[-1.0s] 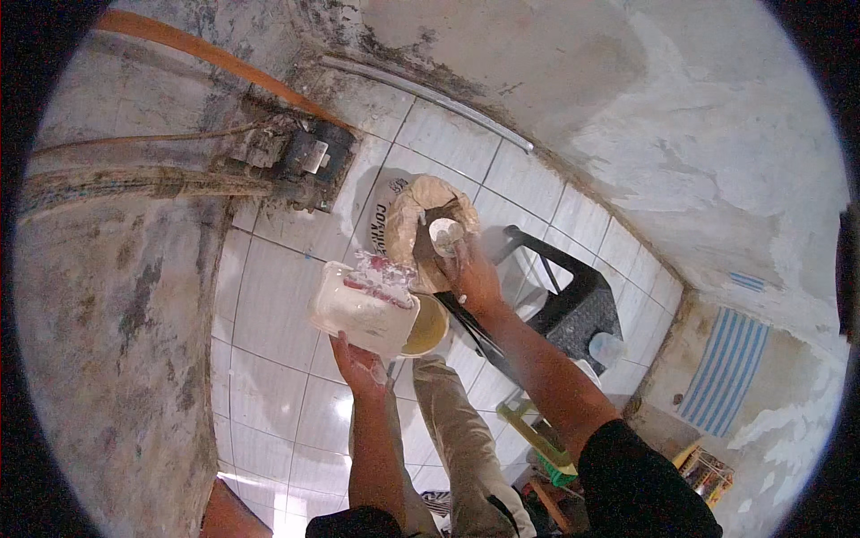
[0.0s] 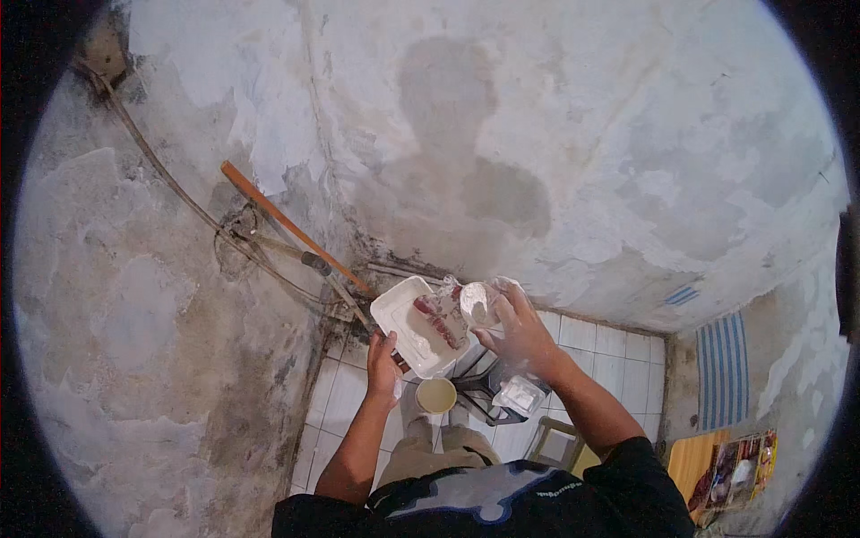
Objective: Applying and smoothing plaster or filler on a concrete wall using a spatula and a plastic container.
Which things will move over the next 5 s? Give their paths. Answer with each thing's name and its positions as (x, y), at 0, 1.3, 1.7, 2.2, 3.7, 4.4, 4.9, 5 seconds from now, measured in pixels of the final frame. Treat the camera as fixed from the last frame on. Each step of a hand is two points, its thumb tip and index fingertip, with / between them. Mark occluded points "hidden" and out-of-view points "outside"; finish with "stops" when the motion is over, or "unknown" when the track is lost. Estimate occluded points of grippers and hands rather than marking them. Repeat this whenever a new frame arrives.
white plastic container: (421, 327) (416, 341) (426, 326) (443, 338) (436, 346) stops
small plastic cup: (480, 304) (457, 358) (471, 332) (468, 331) (452, 346) stops
left hand: (392, 333)/(393, 323) (381, 343)/(390, 333) (394, 330)/(405, 322) (405, 334)/(415, 327) (398, 344)/(407, 332) (399, 345)/(414, 335) stops
right hand: (477, 335)/(487, 291) (469, 365)/(436, 333) (491, 358)/(476, 303) (487, 357)/(477, 295) (472, 350)/(462, 318) (466, 358)/(465, 312) (459, 356)/(463, 312) (458, 360)/(460, 316)

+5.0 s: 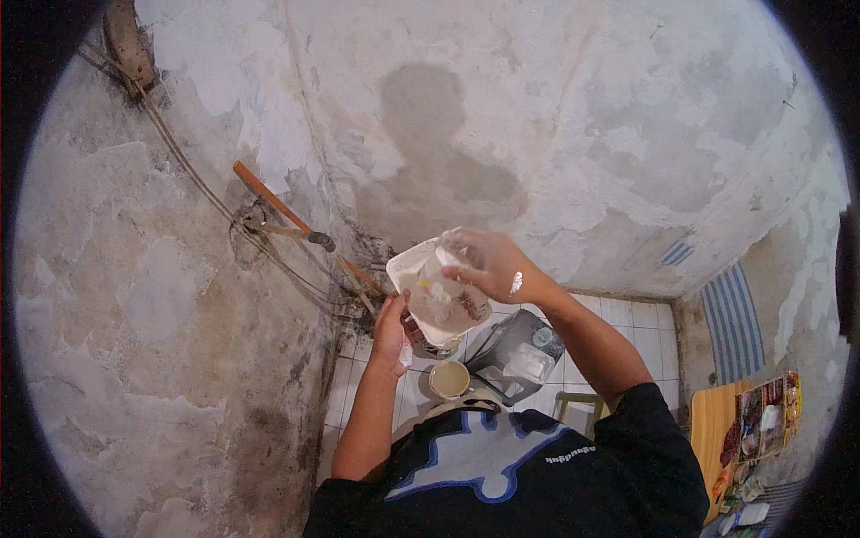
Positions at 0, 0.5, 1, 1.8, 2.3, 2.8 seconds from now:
white plastic container: (438, 293) (419, 294) (395, 319) (395, 357) stops
small plastic cup: (441, 270) (453, 262) (479, 280) hidden hidden hidden
left hand: (403, 292)/(417, 288) (392, 297)/(399, 291) (374, 328)/(376, 317) (383, 362)/(382, 360) (386, 371)/(388, 370) (387, 366)/(390, 364)
right hand: (447, 279)/(446, 246) (467, 277)/(455, 233) (481, 284)/(482, 274) (438, 348)/(441, 343) (441, 360)/(442, 352) (439, 352)/(438, 342)

